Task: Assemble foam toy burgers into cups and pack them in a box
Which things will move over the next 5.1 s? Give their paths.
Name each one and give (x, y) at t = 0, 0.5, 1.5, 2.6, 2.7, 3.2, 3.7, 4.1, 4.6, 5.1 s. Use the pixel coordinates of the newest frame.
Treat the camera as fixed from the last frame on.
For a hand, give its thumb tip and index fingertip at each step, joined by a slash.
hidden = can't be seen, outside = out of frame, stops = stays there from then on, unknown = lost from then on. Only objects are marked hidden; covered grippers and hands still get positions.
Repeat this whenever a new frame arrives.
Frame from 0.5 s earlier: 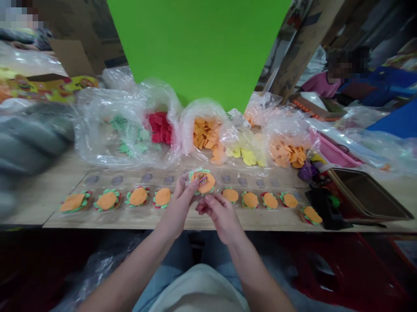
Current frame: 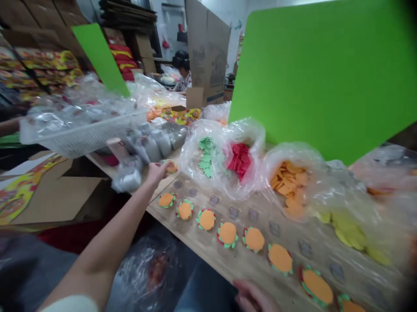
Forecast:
foam toy burger in clear plastic case: (208, 192) (169, 166) stops
foam toy burger in clear plastic case: (166, 200) (166, 202) (196, 243) outside outside outside outside outside outside outside

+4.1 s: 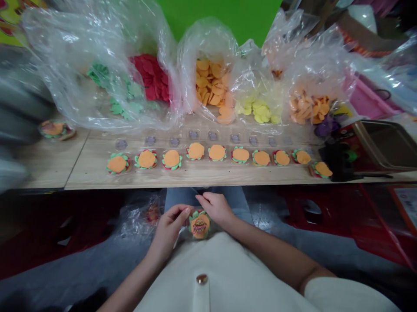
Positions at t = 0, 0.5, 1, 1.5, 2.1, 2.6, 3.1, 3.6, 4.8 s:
foam toy burger in clear plastic case: (199, 225) (197, 199) (202, 197) (203, 214) (209, 229) (212, 207) (204, 217) (202, 227) (195, 183)
left hand: (190, 212)/(192, 214) (199, 201)/(189, 191) (206, 201)/(196, 189) (201, 218)/(199, 202) (199, 218)/(203, 216) (200, 200)/(203, 200) (195, 207)/(195, 207) (191, 214)/(191, 222) (189, 185)/(182, 185)
right hand: (196, 198)/(203, 210) (206, 176)/(203, 188) (201, 177)/(206, 188) (200, 194)/(207, 201) (217, 215)/(222, 220) (209, 185)/(216, 196) (210, 197)/(216, 205) (207, 213)/(214, 219) (209, 188)/(206, 196)

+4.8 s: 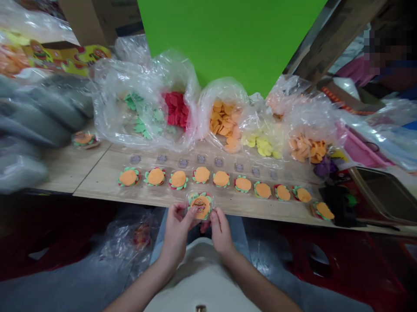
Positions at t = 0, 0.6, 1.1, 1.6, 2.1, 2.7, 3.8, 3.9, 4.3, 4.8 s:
foam toy burger in clear plastic case: (200, 206) (199, 209) (195, 239) (196, 250) (200, 241) (204, 225) (202, 210) (204, 209) (206, 203) (206, 202)
left hand: (195, 208)/(187, 207) (192, 212)/(188, 198) (184, 228)/(186, 228) (188, 235)/(188, 238) (191, 233)/(192, 232) (196, 219)/(196, 216) (197, 198)/(195, 198) (198, 197)/(195, 196) (199, 189)/(197, 190) (199, 189)/(198, 190)
right hand: (213, 214)/(208, 222) (209, 190)/(212, 203) (205, 222)/(209, 230) (205, 230)/(212, 239) (197, 225)/(206, 229) (207, 206)/(215, 216) (211, 195)/(216, 205) (211, 193)/(216, 203) (214, 186)/(218, 196) (214, 186)/(219, 197)

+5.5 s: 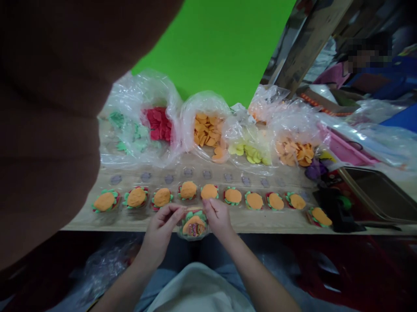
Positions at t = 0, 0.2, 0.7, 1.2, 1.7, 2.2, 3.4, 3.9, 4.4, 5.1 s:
foam toy burger in clear plastic case: (194, 225) (194, 227) (195, 228) (188, 217) (187, 210) (189, 211) (199, 216) (197, 283) (206, 218) (218, 203)
left hand: (183, 212)/(185, 212) (183, 213)/(185, 214) (197, 232)/(190, 215) (188, 214)/(181, 204) (182, 208)/(174, 200) (182, 209)/(179, 196) (191, 202)/(194, 197) (202, 257)/(200, 259) (200, 220)/(201, 207) (213, 203)/(212, 191)
right hand: (204, 202)/(209, 216) (204, 202)/(209, 217) (200, 200)/(207, 213) (205, 213)/(205, 226) (193, 220)/(193, 224) (195, 226)/(198, 229) (213, 204)/(215, 213) (205, 262)/(206, 270) (224, 223)/(220, 234) (225, 221)/(218, 224)

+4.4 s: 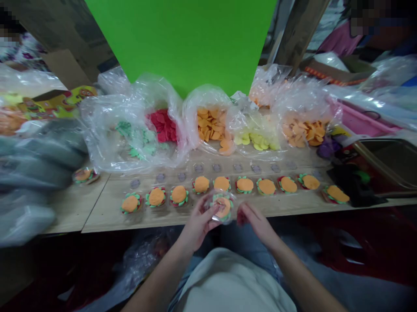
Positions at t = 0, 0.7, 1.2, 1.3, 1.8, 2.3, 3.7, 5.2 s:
foam toy burger in clear plastic case: (222, 207) (229, 193) (252, 185) (262, 187) (266, 183) (233, 171) (199, 183) (69, 171)
foam toy burger in clear plastic case: (130, 204) (130, 204) (130, 204) (130, 204) (130, 204) (130, 204) (130, 204) (109, 208)
left hand: (217, 209)/(215, 198) (227, 193)/(224, 183) (264, 179)/(255, 175) (276, 181)/(265, 176) (286, 179)/(274, 174) (229, 167)/(233, 158) (189, 188)/(185, 176) (98, 213)/(101, 221)
right hand: (239, 210)/(237, 220) (240, 208)/(233, 211) (405, 201)/(397, 202) (398, 192)/(390, 194) (394, 200)/(380, 201) unknown

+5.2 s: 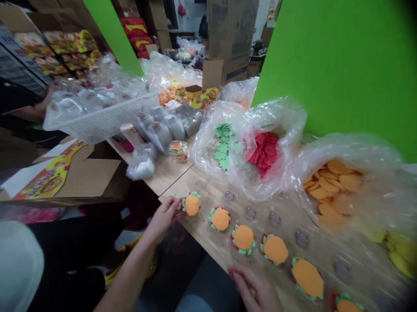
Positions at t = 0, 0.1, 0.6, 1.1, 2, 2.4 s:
foam toy burger in clear plastic case: (192, 205) (187, 209) (227, 238) outside outside outside
left hand: (182, 201)/(179, 208) (178, 204)/(175, 210) (216, 221)/(212, 227) outside outside outside

